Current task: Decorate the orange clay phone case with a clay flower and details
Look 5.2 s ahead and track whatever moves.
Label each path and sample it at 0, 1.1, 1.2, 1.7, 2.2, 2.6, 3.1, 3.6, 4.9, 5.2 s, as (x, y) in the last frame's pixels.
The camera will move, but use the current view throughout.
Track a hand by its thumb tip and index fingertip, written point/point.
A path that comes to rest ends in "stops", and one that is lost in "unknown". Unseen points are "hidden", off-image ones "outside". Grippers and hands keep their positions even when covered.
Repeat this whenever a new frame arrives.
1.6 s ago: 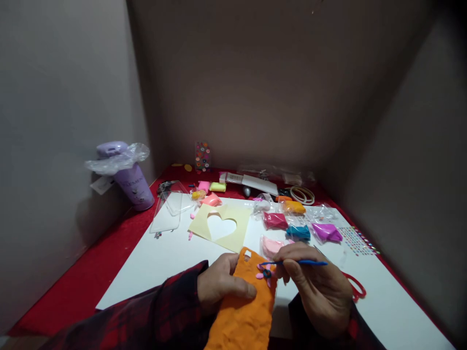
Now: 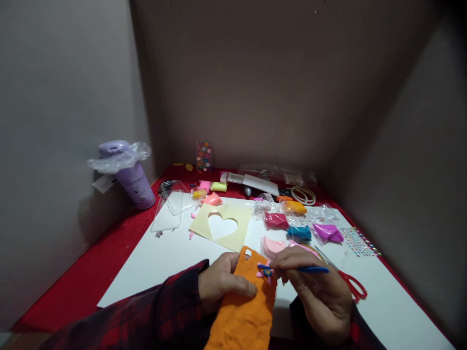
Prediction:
orange clay phone case with pink flower: (244, 302) (246, 302) (246, 302) (246, 302) (245, 301) (245, 300) (245, 292) (245, 288) stops
blue clay sculpting tool: (293, 268) (295, 262) (295, 262) (296, 263) (305, 263) (298, 266) (308, 256) (302, 260) (289, 276) (288, 277)
left hand: (258, 296)/(271, 279) (257, 296)/(270, 279) (257, 296)/(271, 280) (258, 297)/(271, 279) (256, 293)/(271, 274) (256, 293)/(271, 273) (254, 276)/(264, 259) (253, 271)/(264, 257) (250, 268)/(261, 257) (250, 268)/(260, 257)
right hand: (289, 270)/(283, 267) (291, 264)/(286, 261) (290, 264)/(286, 261) (290, 265)/(287, 262) (299, 264)/(295, 260) (297, 266)/(289, 262) (309, 257)/(302, 253) (302, 259)/(296, 254) (282, 273)/(277, 269) (280, 274)/(276, 269)

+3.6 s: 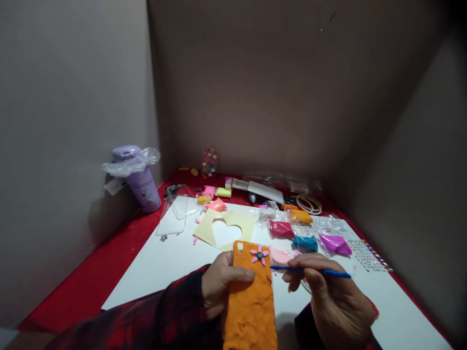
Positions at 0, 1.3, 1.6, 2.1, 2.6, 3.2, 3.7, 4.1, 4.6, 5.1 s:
blue clay sculpting tool: (309, 271) (295, 288) (295, 288) (293, 290) (297, 291) (297, 294) (298, 293) (300, 293) (301, 292) (296, 290)
right hand: (309, 271)/(303, 265) (288, 283)/(284, 279) (287, 285)/(283, 279) (284, 289)/(280, 281) (288, 286)/(283, 281) (289, 291)/(282, 289) (291, 290)/(284, 286) (291, 293)/(286, 286) (289, 292)/(286, 282) (289, 289)/(284, 282)

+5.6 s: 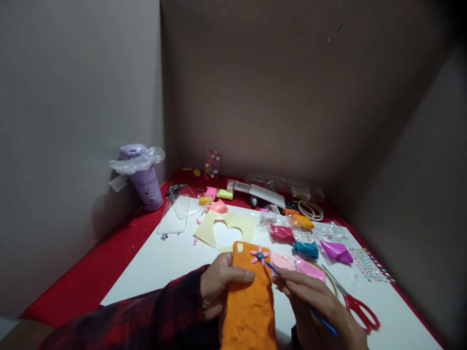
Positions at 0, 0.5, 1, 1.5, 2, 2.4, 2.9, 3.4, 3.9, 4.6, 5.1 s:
blue clay sculpting tool: (297, 295) (297, 295) (296, 297) (297, 299) (294, 299) (293, 303) (295, 301) (294, 301) (299, 298) (303, 297) (303, 296)
right hand: (290, 295)/(285, 286) (288, 295)/(283, 286) (289, 296)/(283, 287) (288, 299)/(281, 291) (288, 299)/(279, 292) (289, 304)/(277, 295) (292, 311)/(283, 300) (289, 300)/(281, 298) (292, 298)/(287, 293) (295, 294)/(290, 289) (296, 292)/(290, 289)

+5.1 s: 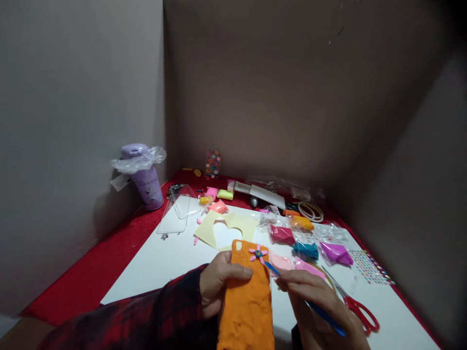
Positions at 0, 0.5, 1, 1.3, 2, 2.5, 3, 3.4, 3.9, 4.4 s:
blue clay sculpting tool: (302, 296) (301, 295) (301, 292) (302, 290) (298, 290) (300, 292) (296, 292) (295, 292) (307, 272) (297, 269)
right hand: (295, 292)/(290, 289) (295, 291)/(289, 287) (295, 290)/(289, 284) (295, 289)/(291, 282) (293, 289)/(289, 284) (293, 290)/(291, 283) (290, 292)/(286, 285) (290, 291)/(285, 285) (302, 274)/(306, 267) (297, 271)/(296, 266)

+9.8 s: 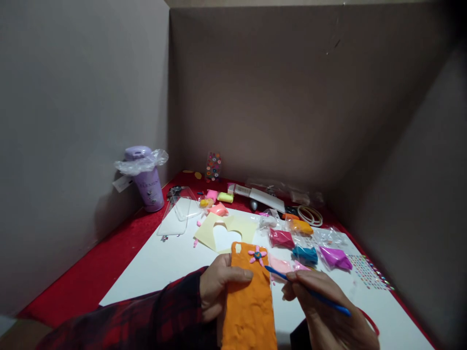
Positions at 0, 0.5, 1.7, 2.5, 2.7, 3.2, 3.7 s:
blue clay sculpting tool: (305, 289) (301, 299) (297, 299) (292, 300) (293, 300) (307, 292) (315, 285)
right hand: (298, 289)/(299, 277) (291, 304)/(291, 287) (287, 301)/(282, 290) (286, 301)/(279, 293) (287, 298)/(282, 290) (301, 292)/(296, 282) (317, 288)/(313, 273)

